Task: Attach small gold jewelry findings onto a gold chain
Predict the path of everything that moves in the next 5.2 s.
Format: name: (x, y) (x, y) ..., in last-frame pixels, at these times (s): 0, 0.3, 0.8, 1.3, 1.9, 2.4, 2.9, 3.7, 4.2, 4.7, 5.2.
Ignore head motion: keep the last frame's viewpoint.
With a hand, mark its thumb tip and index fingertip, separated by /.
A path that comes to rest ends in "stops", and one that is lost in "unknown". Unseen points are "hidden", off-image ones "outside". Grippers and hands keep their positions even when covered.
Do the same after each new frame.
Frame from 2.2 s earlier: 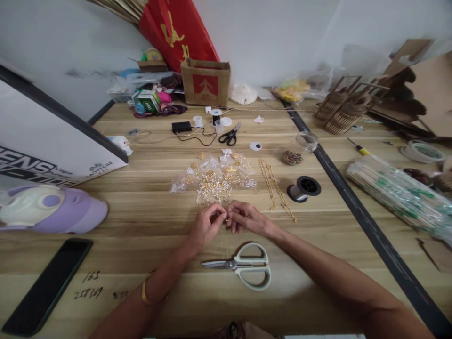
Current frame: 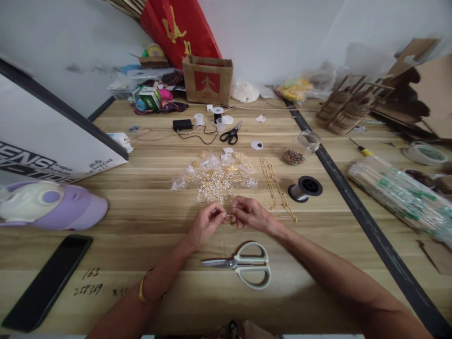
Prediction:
left hand: (228, 215)/(224, 217) (228, 215)/(225, 219) (229, 219)/(226, 221) (230, 218)/(227, 220) (231, 220)/(229, 220) (233, 220)/(232, 222) (229, 218)/(227, 217) stops
right hand: (230, 211)/(233, 213) (229, 211)/(233, 214) (229, 212)/(233, 214) (229, 212)/(232, 215) (230, 213)/(232, 216) (230, 212)/(232, 217) (229, 217)/(230, 222) (230, 218)/(230, 219) stops

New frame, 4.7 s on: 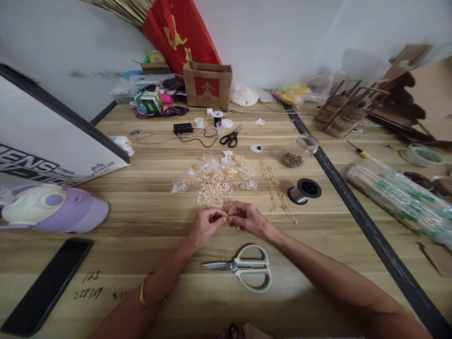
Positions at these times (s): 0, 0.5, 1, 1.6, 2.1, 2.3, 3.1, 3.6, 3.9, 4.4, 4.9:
left hand: (227, 220)/(228, 220) (227, 219)/(228, 220) (226, 219)/(228, 220) (226, 219)/(229, 220) (226, 223)/(231, 218) (227, 222)/(231, 218) (230, 220)/(229, 218) (230, 220)/(227, 218) (230, 219)/(227, 218) (229, 217)/(224, 216) (226, 214)/(221, 213)
right hand: (227, 219)/(230, 218) (229, 218)/(230, 220) (234, 227)/(233, 225) (233, 221)/(231, 224) stops

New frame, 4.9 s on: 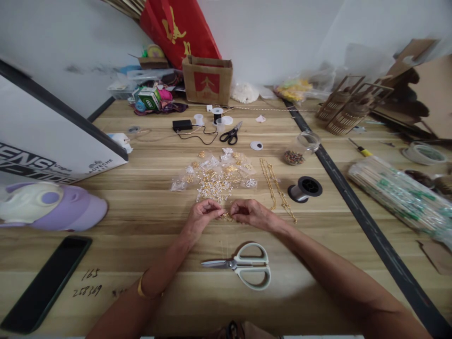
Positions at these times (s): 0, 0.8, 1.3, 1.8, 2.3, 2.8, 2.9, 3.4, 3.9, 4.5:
left hand: (226, 212)/(221, 211) (228, 215)/(223, 214) (229, 218)/(224, 216) (230, 217)/(227, 217) (228, 217)/(227, 217) (224, 209)/(225, 211) (224, 209)/(225, 211) (225, 211)/(223, 214) (226, 216)/(225, 220) (224, 220)/(226, 223)
right hand: (234, 218)/(233, 218) (232, 219)/(231, 218) (229, 214)/(230, 218) (228, 212)/(231, 216) (227, 210)/(232, 214) (228, 210)/(232, 213) (228, 211)/(231, 214) (227, 210)/(231, 214) (227, 214)/(232, 218) (225, 218)/(232, 222)

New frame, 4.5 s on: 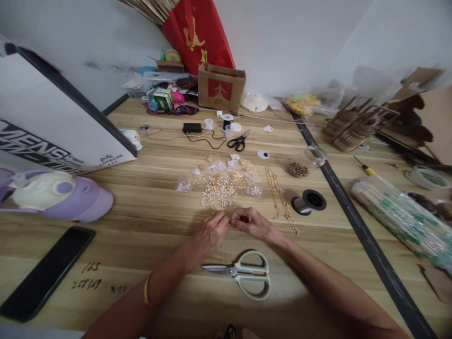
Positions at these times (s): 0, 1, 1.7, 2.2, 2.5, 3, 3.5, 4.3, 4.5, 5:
right hand: (230, 223)/(236, 228) (229, 221)/(235, 229) (235, 218)/(238, 226) (236, 218)/(228, 209) (231, 220)/(229, 222) stops

